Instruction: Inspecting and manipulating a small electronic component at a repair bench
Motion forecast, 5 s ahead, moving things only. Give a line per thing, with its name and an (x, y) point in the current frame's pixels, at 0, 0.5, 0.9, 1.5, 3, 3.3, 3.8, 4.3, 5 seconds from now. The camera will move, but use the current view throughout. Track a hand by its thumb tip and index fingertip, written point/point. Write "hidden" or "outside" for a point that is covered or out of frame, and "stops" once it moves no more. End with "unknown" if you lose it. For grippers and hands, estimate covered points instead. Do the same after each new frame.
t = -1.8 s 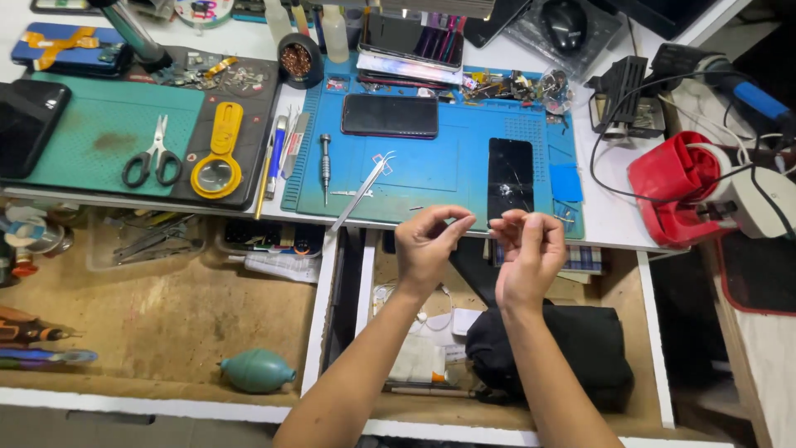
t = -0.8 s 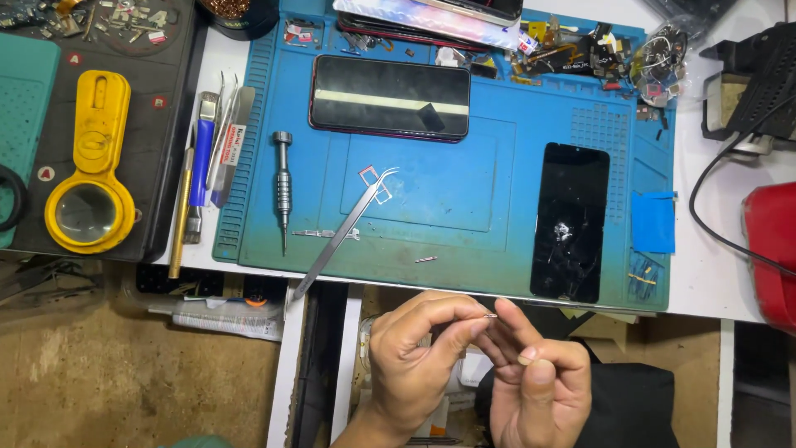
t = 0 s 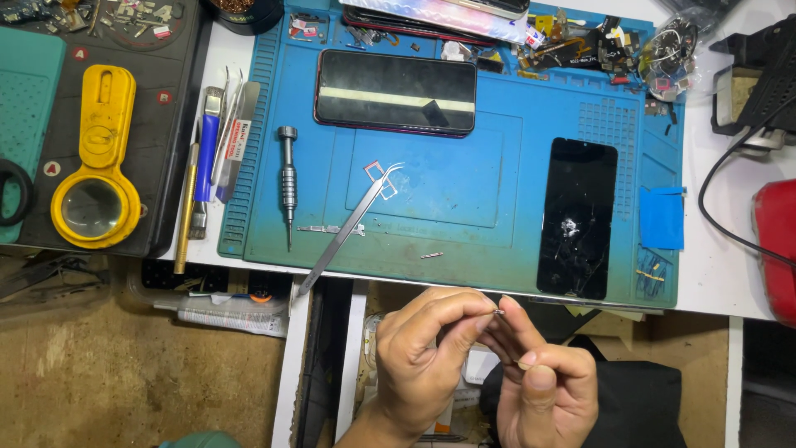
thin metal needle: (511, 365) (510, 365) (510, 364) (507, 362) (502, 370) (502, 370) (499, 375) stops
right hand: (541, 371)/(530, 361) (538, 372)/(527, 361) (533, 374)/(526, 363) (532, 371)/(522, 362) (526, 372)/(514, 368) (527, 375)/(514, 368) (527, 378)/(513, 372) (526, 374)/(512, 366) (525, 378)/(511, 375)

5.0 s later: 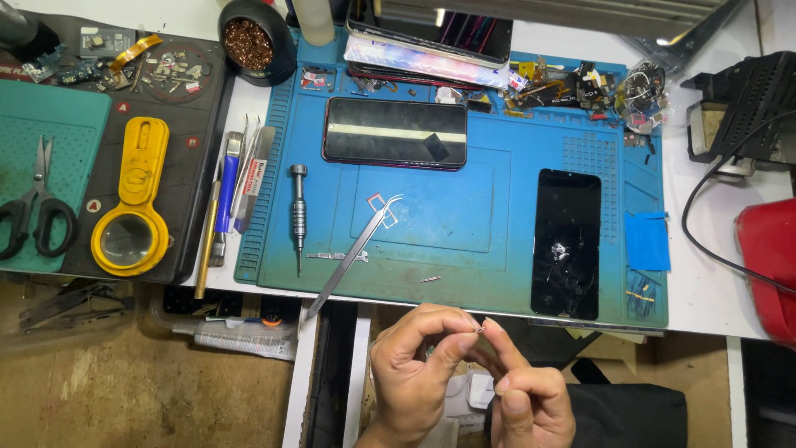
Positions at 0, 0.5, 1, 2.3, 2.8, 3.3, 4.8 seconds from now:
tiny metal phone component: (480, 330) (483, 333) (482, 329) (491, 313) (493, 312) (493, 317) (487, 312)
thin metal needle: (490, 392) (490, 394) (489, 391) (587, 288) (584, 289) (531, 322) (495, 323)
left hand: (471, 333)/(469, 329) (477, 338)/(475, 331) (470, 331)/(470, 329) (486, 317)/(487, 314) (486, 315)/(487, 312) (488, 318)/(484, 313) (477, 314)/(477, 314)
right hand: (514, 393)/(503, 391) (517, 394)/(504, 393) (513, 393)/(501, 390) (595, 297)/(602, 295) (594, 298)/(600, 296) (531, 328)/(537, 332) (500, 339)/(504, 341)

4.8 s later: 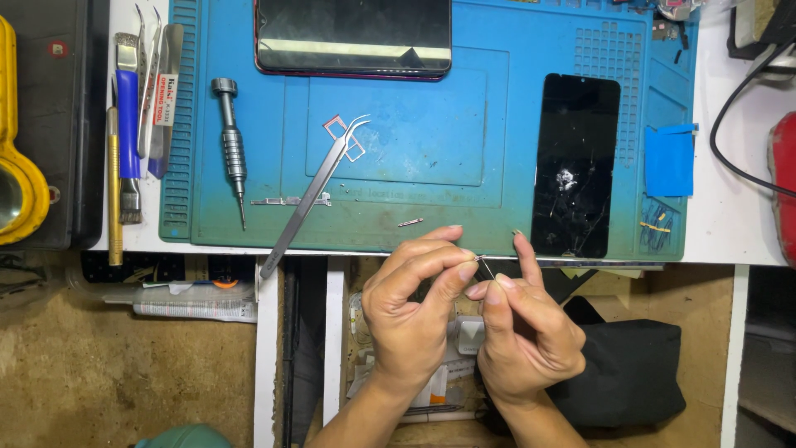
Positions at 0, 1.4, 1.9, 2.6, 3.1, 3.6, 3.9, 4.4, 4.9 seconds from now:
thin metal needle: (489, 270) (489, 271) (489, 271) (490, 269) (550, 244) (599, 224) (595, 224) (559, 256) (497, 272)
right hand: (496, 289)/(501, 291) (499, 290)/(501, 297) (497, 289)/(501, 295) (498, 290)/(503, 296) (651, 253)/(654, 261) (611, 232)/(614, 234) (609, 234)/(613, 235) (573, 271)/(574, 286) (509, 288)/(507, 297)

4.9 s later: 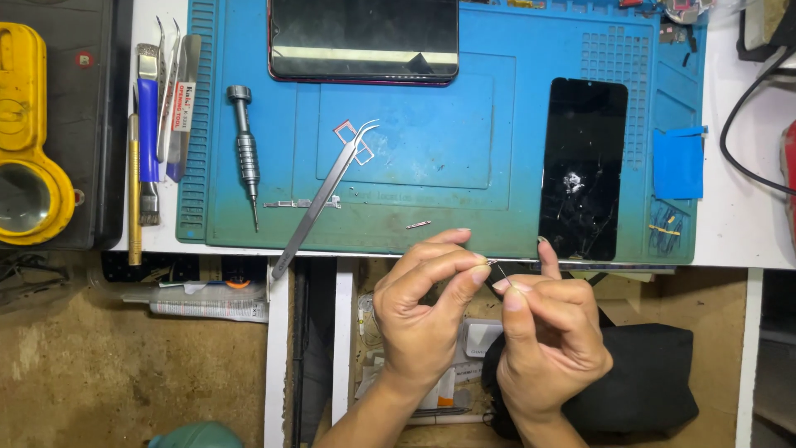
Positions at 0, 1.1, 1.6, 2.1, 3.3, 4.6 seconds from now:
thin metal needle: (504, 274) (499, 273) (497, 272) (496, 273) (544, 274) (621, 228)
right hand: (515, 290)/(514, 299) (504, 289)/(509, 297) (502, 288)/(508, 296) (501, 288)/(508, 297) (548, 289)/(555, 302) (632, 238)/(643, 242)

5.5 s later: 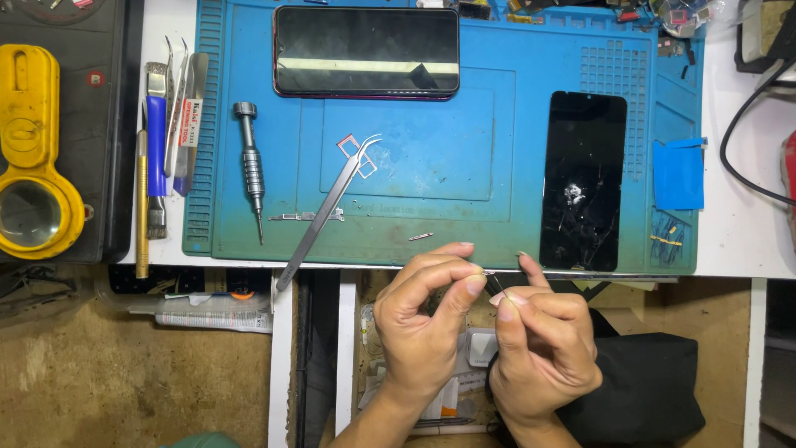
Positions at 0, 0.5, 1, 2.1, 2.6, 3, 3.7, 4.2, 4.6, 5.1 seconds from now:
thin metal needle: (499, 285) (496, 284) (497, 284) (496, 283) (496, 283) (496, 282) (548, 296) (589, 273) hidden hidden
right hand: (509, 302)/(516, 306) (504, 302)/(511, 306) (503, 302)/(512, 308) (501, 300)/(511, 305) (500, 299)/(508, 304) (503, 301)/(510, 304) (557, 310)/(564, 317) (594, 295)/(598, 306) (663, 271)/(653, 286) (662, 259)/(655, 273)

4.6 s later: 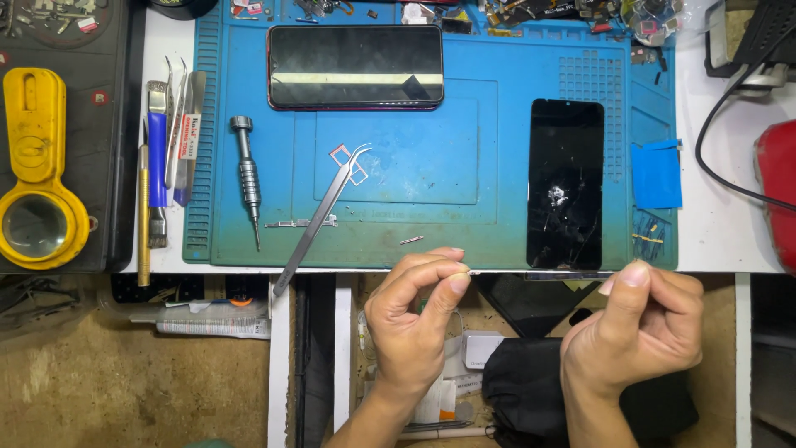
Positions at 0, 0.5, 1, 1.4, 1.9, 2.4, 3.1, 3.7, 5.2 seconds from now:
tiny metal phone component: (474, 273) (472, 270) (432, 253) (456, 258) (448, 253) stops
left hand: (460, 274)/(463, 276) (462, 275)/(462, 271) (427, 261)/(429, 258) (454, 265)/(447, 266) (442, 261)/(438, 261) (441, 263)/(443, 264) (425, 280)/(436, 266) (417, 271)/(443, 261) (426, 270)/(448, 262)
right hand: (639, 265)/(632, 281) (639, 254)/(634, 269) (629, 244)/(619, 252) (623, 239)/(625, 248) stops

